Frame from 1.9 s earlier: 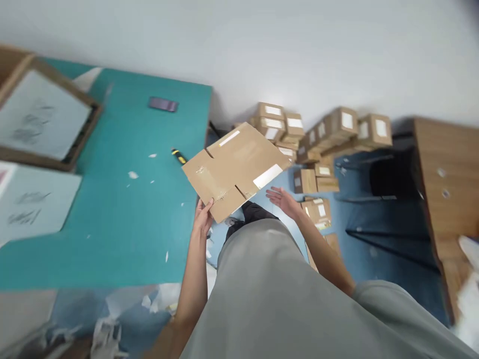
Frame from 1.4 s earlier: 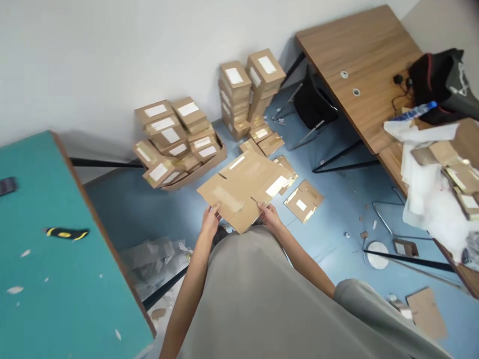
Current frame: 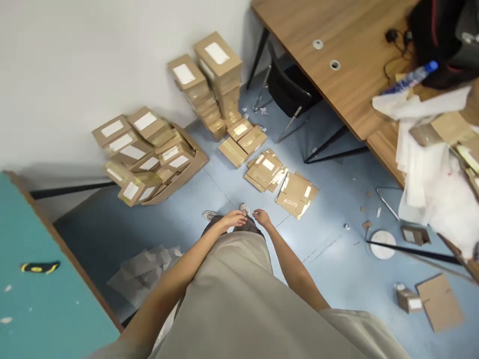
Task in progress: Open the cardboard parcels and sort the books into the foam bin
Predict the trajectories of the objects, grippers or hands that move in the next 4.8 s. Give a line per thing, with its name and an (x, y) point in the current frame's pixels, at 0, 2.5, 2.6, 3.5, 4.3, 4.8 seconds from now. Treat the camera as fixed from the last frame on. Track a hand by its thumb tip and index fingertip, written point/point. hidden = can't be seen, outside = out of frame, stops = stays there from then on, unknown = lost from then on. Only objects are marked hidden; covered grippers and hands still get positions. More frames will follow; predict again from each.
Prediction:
taped cardboard parcel: (233, 153) (232, 154) (227, 156) (158, 166) (66, 300) (19, 341)
right hand: (252, 214)/(253, 214) (240, 158)/(243, 156) (234, 156)/(236, 155) (144, 155)/(158, 150) (13, 321)/(17, 310) (19, 323)/(34, 309)

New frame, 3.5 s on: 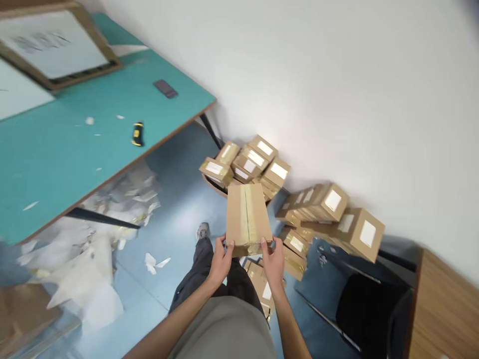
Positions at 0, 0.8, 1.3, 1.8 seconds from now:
taped cardboard parcel: (248, 216) (104, 170) (66, 147) (66, 147)
left hand: (231, 242)/(228, 238) (37, 203)/(38, 198) (75, 186)/(71, 181) (213, 240)/(215, 238)
right hand: (264, 239)/(268, 238) (82, 182)/(95, 175) (79, 188)/(94, 185) (247, 268)/(248, 269)

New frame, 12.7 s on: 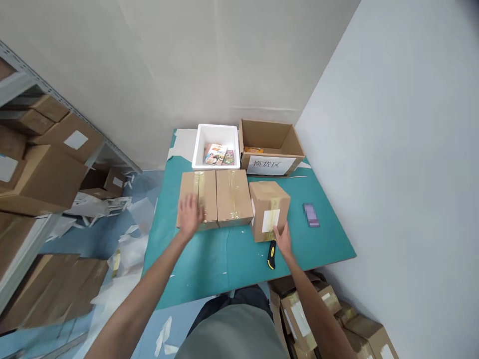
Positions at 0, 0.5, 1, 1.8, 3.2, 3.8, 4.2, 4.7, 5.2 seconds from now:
narrow taped parcel with white labels: (269, 211) (273, 223) (257, 278) (222, 269) (216, 265) (212, 275) (216, 262) (215, 270) (219, 272)
left hand: (206, 205)/(199, 193) (276, 232)/(277, 214) (226, 295)/(229, 272) (187, 321)/(189, 290) (183, 300)/(184, 287) (179, 292)/(181, 277) (187, 303)/(188, 282) (183, 302)/(184, 286) (185, 308)/(189, 296)
right hand: (275, 221)/(283, 214) (292, 241)/(286, 236) (291, 282)/(295, 269) (248, 288)/(249, 273) (250, 280)/(251, 270) (247, 277)/(246, 265) (245, 281)/(245, 270) (246, 288)/(244, 274) (252, 290)/(251, 279)

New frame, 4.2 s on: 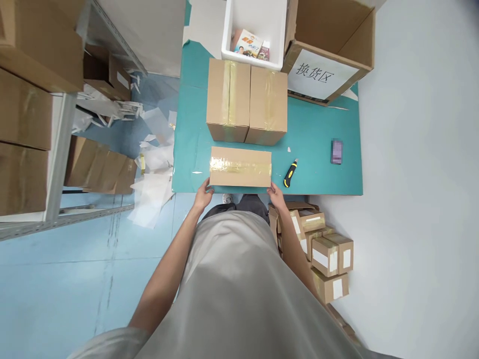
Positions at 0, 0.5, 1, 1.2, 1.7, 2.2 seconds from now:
left hand: (214, 190)/(213, 178) (214, 186)/(212, 177) (214, 192)/(215, 187) (216, 195)/(217, 191) (213, 173)/(212, 172) (212, 189)/(211, 179)
right hand: (265, 186)/(264, 180) (269, 187)/(265, 181) (271, 192)/(268, 188) (267, 194)/(264, 192) (272, 174)/(271, 172) (268, 184)/(267, 181)

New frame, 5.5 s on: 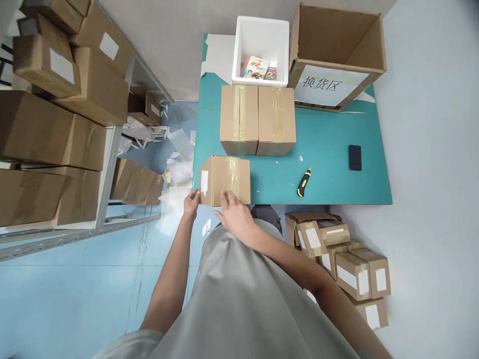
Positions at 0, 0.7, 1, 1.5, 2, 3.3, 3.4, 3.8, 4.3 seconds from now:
narrow taped parcel with white labels: (225, 181) (249, 183) (252, 170) (254, 177) (258, 173) (298, 160) (298, 160) (278, 166) (252, 173)
right hand: (211, 215)/(216, 197) (271, 176)/(271, 176) (282, 175)/(279, 173) (282, 176)/(278, 179) (283, 177)/(280, 177) (346, 154)/(347, 151) (345, 154)/(346, 151) (303, 172)/(300, 167) (276, 178)/(274, 178)

